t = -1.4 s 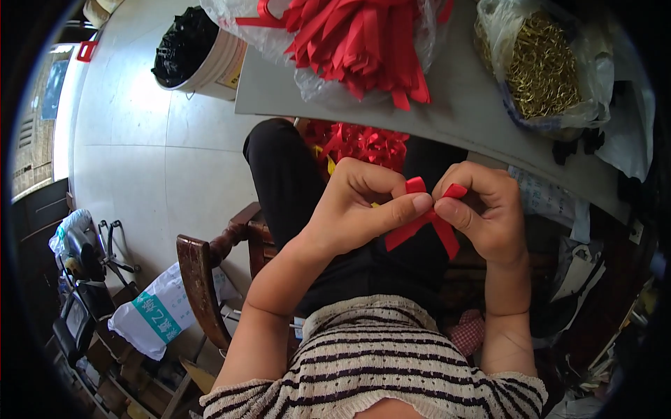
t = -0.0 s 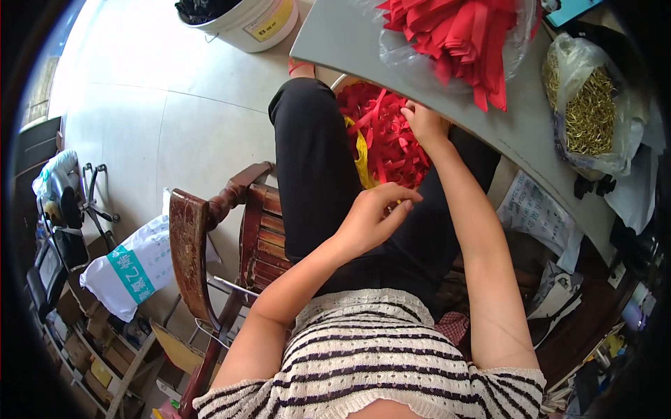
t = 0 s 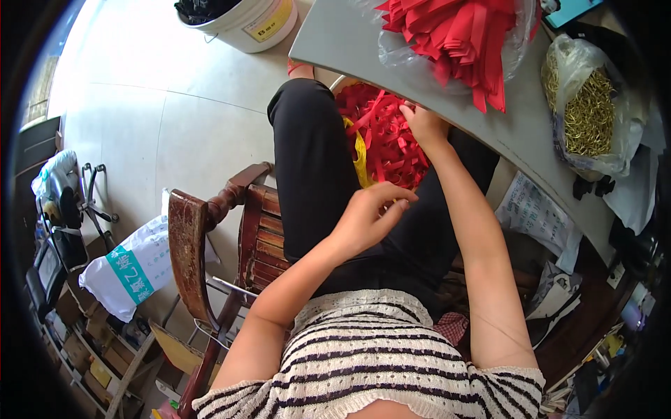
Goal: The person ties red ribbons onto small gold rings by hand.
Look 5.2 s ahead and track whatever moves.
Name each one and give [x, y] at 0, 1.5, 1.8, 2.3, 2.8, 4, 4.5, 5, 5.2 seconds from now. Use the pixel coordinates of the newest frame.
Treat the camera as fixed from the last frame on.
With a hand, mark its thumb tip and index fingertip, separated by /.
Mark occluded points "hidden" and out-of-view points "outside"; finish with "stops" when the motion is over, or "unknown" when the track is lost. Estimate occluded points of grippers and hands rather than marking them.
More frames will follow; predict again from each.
red ribbon: hidden [378, 189] [447, 185] [465, 190] [465, 177] [472, 216] [465, 234] [465, 208] [463, 205]
left hand: [403, 197]/[412, 194] [374, 144]/[385, 144] [436, 202]/[447, 197] [451, 204]/[464, 202] [445, 200]/[454, 159] [471, 218]/[471, 211] [449, 229]/[466, 223] [462, 204]/[474, 191] [462, 205]/[473, 194]
right hand: [403, 104]/[412, 101] [390, 270]/[391, 266] [445, 196]/[459, 187] [468, 187]/[478, 184] [465, 194]/[487, 171] [487, 211]/[489, 196] [489, 208]/[494, 199] [498, 214]/[503, 206] [578, 131]/[582, 136]

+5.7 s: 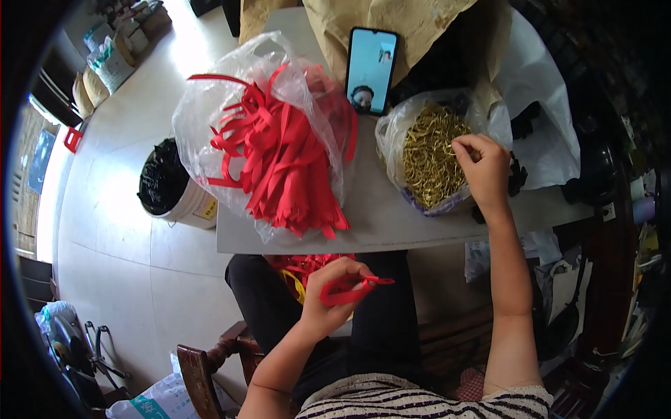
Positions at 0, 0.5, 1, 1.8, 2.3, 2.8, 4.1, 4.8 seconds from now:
red ribbon: [365, 285] [368, 279] [400, 234] [343, 247] [355, 267] [368, 291] [362, 276] [362, 268]
small gold ring: hidden hidden [418, 192] [365, 260] hidden hidden [364, 257] [378, 249]
left hand: [371, 285]/[367, 276] [378, 279]/[374, 269] [409, 237]/[404, 225] [352, 247]/[349, 233] [368, 273]/[366, 262] [369, 290]/[364, 276] [362, 283]/[364, 262] [368, 278]/[364, 261]
right hand: [458, 145]/[460, 143] [458, 137]/[457, 134] [417, 187]/[423, 184] [374, 264]/[379, 260] [365, 247]/[366, 241] [380, 288]/[380, 282] [367, 277]/[366, 256] [367, 266]/[383, 256]

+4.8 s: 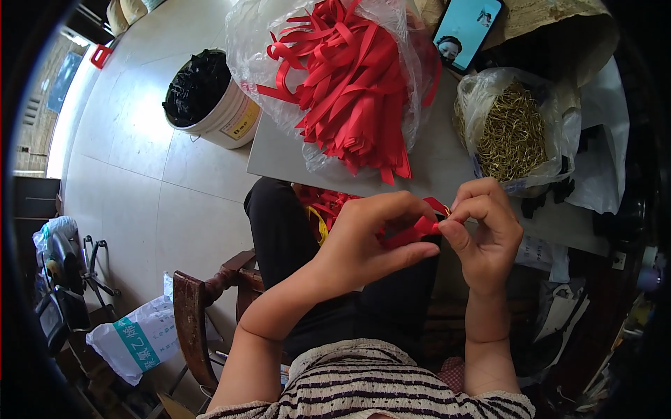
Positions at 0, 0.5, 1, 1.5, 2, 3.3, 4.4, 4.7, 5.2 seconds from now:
red ribbon: [423, 226] [427, 232] [427, 220] [432, 229] [435, 224] [411, 247] [423, 240] stops
left hand: [423, 239]/[423, 219] [418, 235]/[425, 228] [415, 229]/[422, 224] [419, 225]/[416, 224] [416, 218]/[410, 220] [414, 264]/[408, 249] [407, 243]/[400, 227] [409, 238]/[410, 239] [410, 239]/[402, 255]
right hand: [434, 226]/[452, 220] [432, 236]/[442, 233] [458, 270]/[459, 211] [439, 220]/[445, 218] [447, 215]/[451, 216] [423, 250]/[434, 245] [431, 240]/[440, 232] [422, 238]/[436, 233] [430, 225]/[433, 234]

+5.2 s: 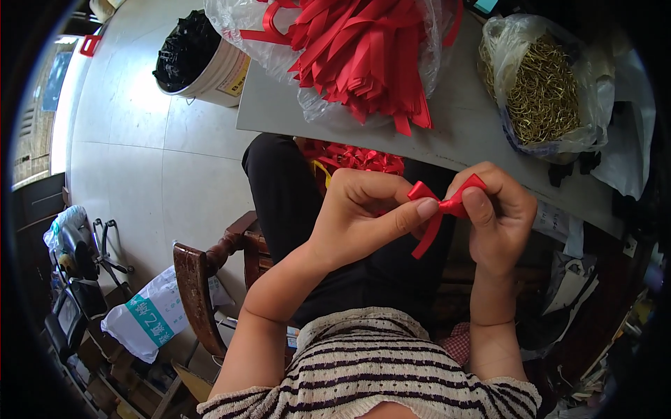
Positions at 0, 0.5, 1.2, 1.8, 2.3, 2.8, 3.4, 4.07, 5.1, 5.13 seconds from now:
red ribbon: [445, 206] [431, 225] [396, 280] hidden hidden hidden hidden hidden hidden hidden
red ribbon: hidden hidden hidden hidden [363, 183] [356, 189] [343, 233] [405, 195] [403, 206] [401, 217]
left hand: [432, 205]/[420, 222] [417, 223]/[394, 241] [386, 276]/[370, 285] [326, 230]/[334, 219] [343, 211]/[344, 201] [357, 211]/[359, 206] [341, 175]/[357, 173] [382, 222]/[403, 209] [385, 229]/[377, 186] [399, 240]/[390, 187]
right hand: [456, 188]/[458, 198] [443, 224]/[448, 224] [405, 273]/[410, 272] [368, 183]/[381, 182] [363, 186]/[366, 189] [360, 189]/[359, 193] [361, 309]/[363, 302] [418, 180]/[430, 176] [412, 226]/[406, 217] [416, 224]/[409, 215]

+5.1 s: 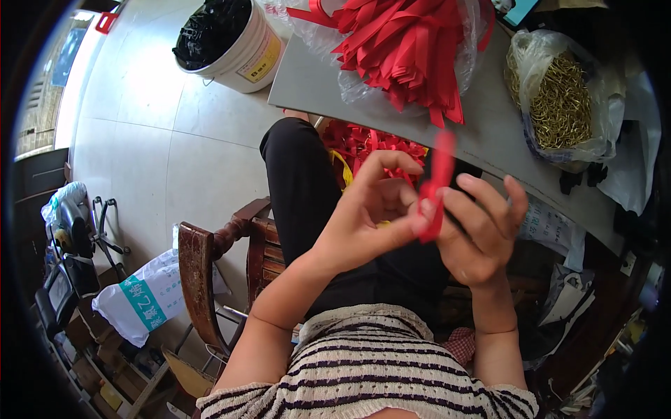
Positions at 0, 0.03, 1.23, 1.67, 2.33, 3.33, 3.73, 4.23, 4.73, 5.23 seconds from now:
red ribbon: [434, 194] [431, 204] [436, 226] [427, 216] [442, 197] [478, 226] [466, 179] [469, 203] [476, 200] [473, 195]
small gold ring: hidden hidden hidden hidden hidden [498, 195] [472, 169] [475, 189] [476, 185] [477, 182]
left hand: [416, 215]/[410, 173] [429, 226]/[422, 175] [429, 231]/[439, 221] [424, 217]/[423, 202] [445, 201]/[445, 191] [478, 231]/[480, 219] [462, 184]/[458, 169] [464, 198]/[467, 183] [473, 200]/[476, 169] [447, 200]/[454, 189]
right hand: [439, 215]/[436, 204] [444, 213]/[440, 203] [453, 203]/[454, 195] [461, 217]/[466, 210] [599, 118]/[597, 121] [504, 168]/[502, 169] [482, 194]/[480, 181] [485, 206]/[483, 198] [470, 207]/[481, 204] [473, 205]/[483, 196]

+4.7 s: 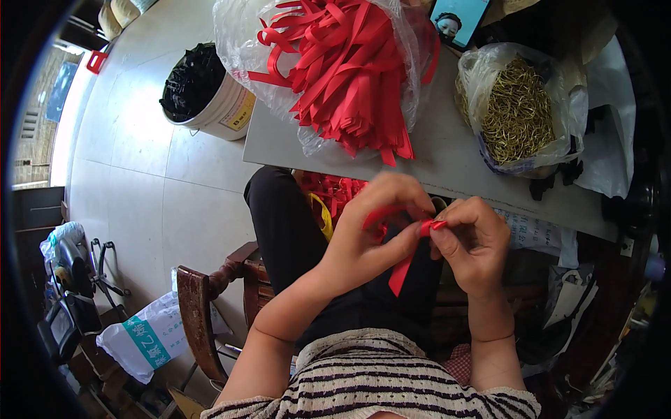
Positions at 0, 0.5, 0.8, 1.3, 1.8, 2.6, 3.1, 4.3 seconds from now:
red ribbon: [429, 227] [426, 223] [439, 228] [430, 223] [422, 227] [414, 241] [415, 233] [384, 214]
small gold ring: [427, 214] [429, 211] [437, 217] [416, 210] [414, 218] hidden hidden hidden
left hand: [425, 229]/[424, 200] [403, 231]/[405, 221] [417, 239]/[427, 219] [414, 232]/[418, 221] [402, 227]/[403, 224] [405, 247]/[391, 254] [414, 249]/[410, 232] [377, 227]/[366, 229]
right hand: [424, 235]/[436, 230] [428, 232]/[436, 223] [448, 223]/[442, 215] [429, 230]/[439, 222] [438, 218]/[442, 225] [422, 234]/[432, 231] [422, 230]/[425, 230] [406, 193]/[416, 185]

